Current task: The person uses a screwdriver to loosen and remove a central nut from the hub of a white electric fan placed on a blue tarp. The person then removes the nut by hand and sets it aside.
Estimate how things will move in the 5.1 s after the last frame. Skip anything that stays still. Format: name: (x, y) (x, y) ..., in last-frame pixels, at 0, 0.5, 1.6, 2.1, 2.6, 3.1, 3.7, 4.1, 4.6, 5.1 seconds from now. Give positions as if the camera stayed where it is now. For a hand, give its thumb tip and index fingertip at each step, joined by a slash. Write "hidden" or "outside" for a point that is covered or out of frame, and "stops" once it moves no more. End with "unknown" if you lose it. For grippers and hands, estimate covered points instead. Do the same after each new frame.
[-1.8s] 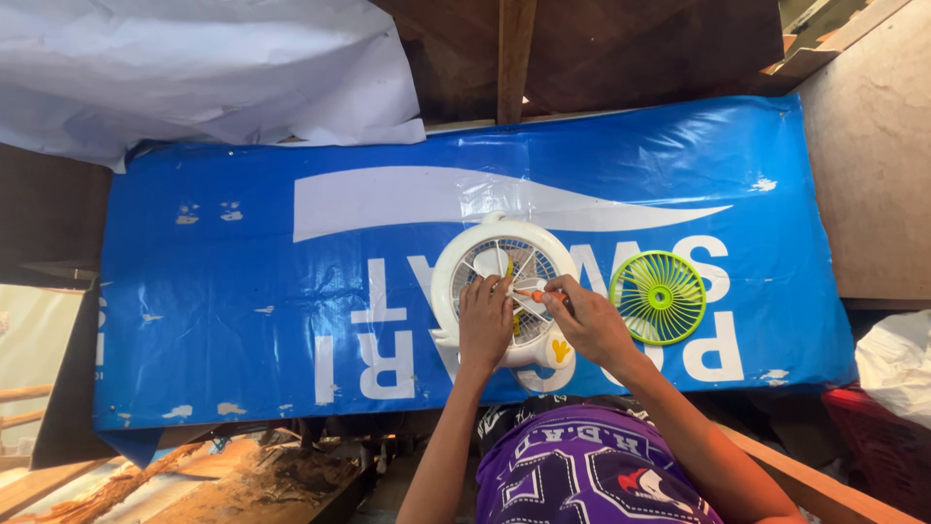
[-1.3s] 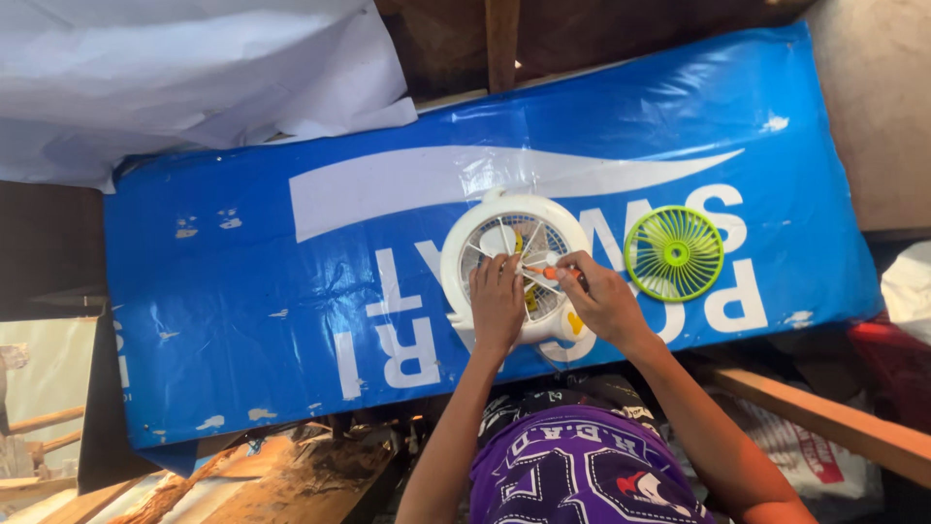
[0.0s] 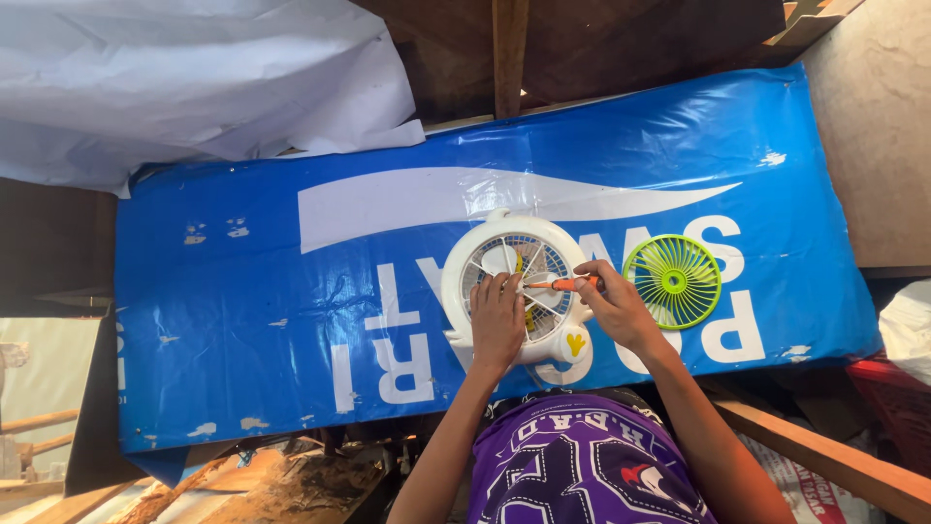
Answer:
left hand: (522, 298)/(517, 275) (576, 314)/(575, 280) (549, 293)/(557, 265) (561, 298)/(565, 277) (553, 298)/(559, 274) (547, 295)/(550, 274) (542, 296)/(545, 273) (538, 303)/(548, 273) (549, 307)/(556, 279) (551, 308)/(558, 283)
right hand: (577, 282)/(575, 273) (554, 306)/(555, 284) (564, 300)/(562, 284) (562, 308)/(564, 296) (572, 287)/(604, 248) (562, 297)/(586, 249) (561, 296)/(587, 248) (550, 310)/(563, 260) (543, 322)/(546, 282) (546, 320)/(551, 290)

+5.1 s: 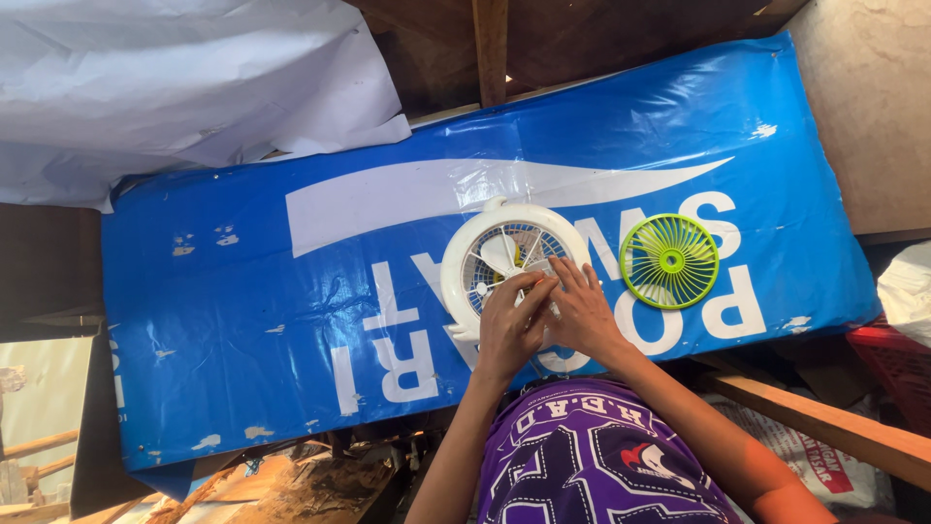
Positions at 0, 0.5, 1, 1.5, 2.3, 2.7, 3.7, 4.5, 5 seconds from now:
orange-handled screwdriver: hidden (539, 289) (538, 277) (540, 281) (547, 274) stops
left hand: (546, 303)/(552, 277) (540, 302)/(523, 261) (512, 294)/(501, 262) (512, 294)/(500, 264) (512, 296)/(501, 266) stops
right hand: (543, 313)/(547, 282) (531, 305)/(533, 274) (537, 287)/(538, 268) (544, 293)/(542, 266) (553, 281)/(556, 261) (558, 281)/(558, 255) (562, 271)/(561, 255) (562, 271)/(569, 248) (565, 271)/(566, 258)

